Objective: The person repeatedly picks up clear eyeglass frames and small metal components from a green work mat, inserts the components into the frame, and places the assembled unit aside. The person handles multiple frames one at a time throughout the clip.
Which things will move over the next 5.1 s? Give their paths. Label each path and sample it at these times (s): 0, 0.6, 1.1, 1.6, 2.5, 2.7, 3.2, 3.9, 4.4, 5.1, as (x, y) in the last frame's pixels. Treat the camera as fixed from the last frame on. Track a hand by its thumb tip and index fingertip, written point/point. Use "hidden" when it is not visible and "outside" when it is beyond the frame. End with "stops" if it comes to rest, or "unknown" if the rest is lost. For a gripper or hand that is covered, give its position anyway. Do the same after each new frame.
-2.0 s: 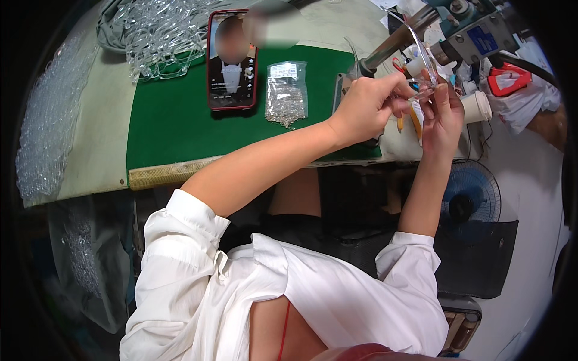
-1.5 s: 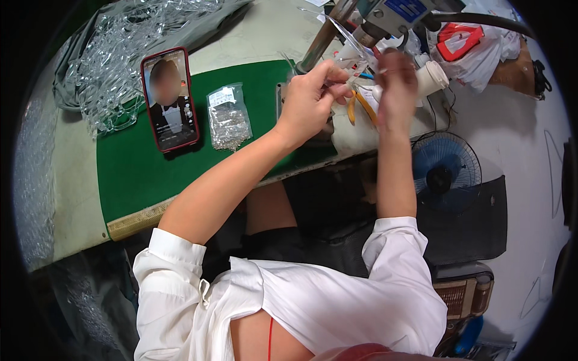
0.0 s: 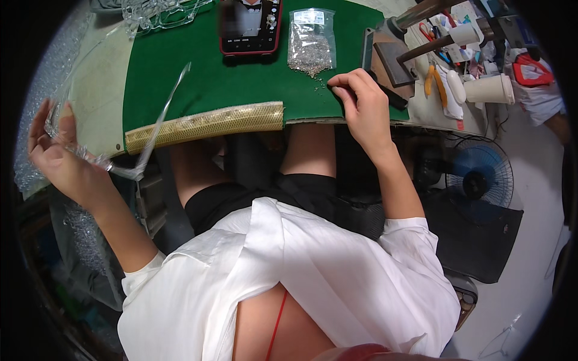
clear eyeglass frame: (104, 162) (116, 117) (148, 109) (253, 140) (360, 124) (360, 124) (362, 119) (352, 99) (428, 63) (451, 46)
left hand: (70, 113)/(49, 112) (90, 135)/(109, 58) (131, 127)/(135, 44) (271, 172)/(249, 43) (362, 151)/(367, 85) (362, 149)/(367, 82) (375, 147)/(368, 88) (368, 125)/(359, 48) (413, 81)/(400, 71) (448, 61)/(430, 57)
right hand: (339, 89)/(337, 84) (337, 88)/(337, 84) (327, 87)/(334, 87) (342, 80)/(345, 81) (364, 110)/(377, 99) (363, 112)/(377, 99) (364, 120)/(378, 104) (367, 107)/(357, 82) (462, 61)/(444, 51) (485, 47)/(477, 47)

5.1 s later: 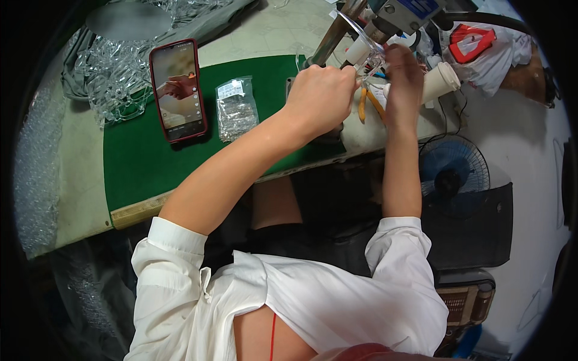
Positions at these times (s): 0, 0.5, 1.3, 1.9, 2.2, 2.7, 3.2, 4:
clear eyeglass frame: (363, 63) (359, 53) (89, 193) stops
clear eyeglass frame: hidden hidden hidden (102, 106) (93, 154) (148, 200) (160, 195) (221, 194)
press lever with red knob: (488, 19) (503, 90) hidden hidden hidden hidden hidden (411, 5)
left hand: (358, 83)/(341, 86) (362, 79)/(348, 83) (83, 206)/(93, 217) (112, 72)/(108, 78) (60, 100)/(80, 97) (164, 206)/(146, 158) (179, 205)/(158, 155) (238, 214)/(217, 150)
right hand: (392, 47)/(387, 52) (512, 84)/(500, 70) (291, 136)/(291, 132) (277, 148)/(268, 141) (277, 151)/(251, 142) (272, 151)/(268, 145) (265, 153)/(266, 148) (273, 132)/(275, 140)

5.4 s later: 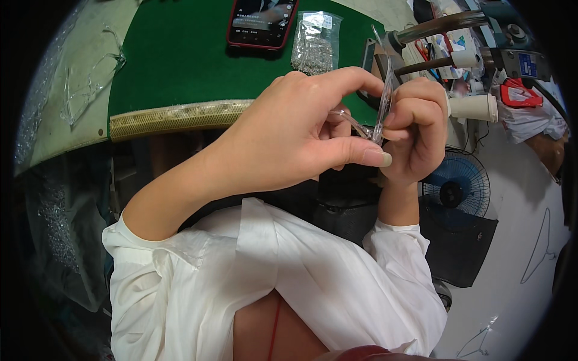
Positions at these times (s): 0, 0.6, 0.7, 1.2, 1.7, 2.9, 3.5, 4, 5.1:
clear eyeglass frame: (366, 126) (365, 125) (365, 125) (370, 125) (366, 129) (369, 128) (367, 120) (367, 119) (375, 118)
left hand: (364, 160)/(375, 101) (362, 154)/(375, 95) (361, 152)/(375, 91) (363, 151)/(378, 87) (359, 152)/(378, 88) (362, 155)/(384, 94) (388, 158)/(387, 99) (388, 151)/(390, 96) (401, 151)/(398, 91)
right hand: (376, 124)/(389, 113) (382, 127)/(388, 108) (385, 128)/(388, 107) (387, 123)/(393, 107) (383, 127)/(390, 111) (389, 144)/(394, 113) (378, 125)/(391, 104) (376, 122)/(386, 97) (378, 118)/(394, 92)

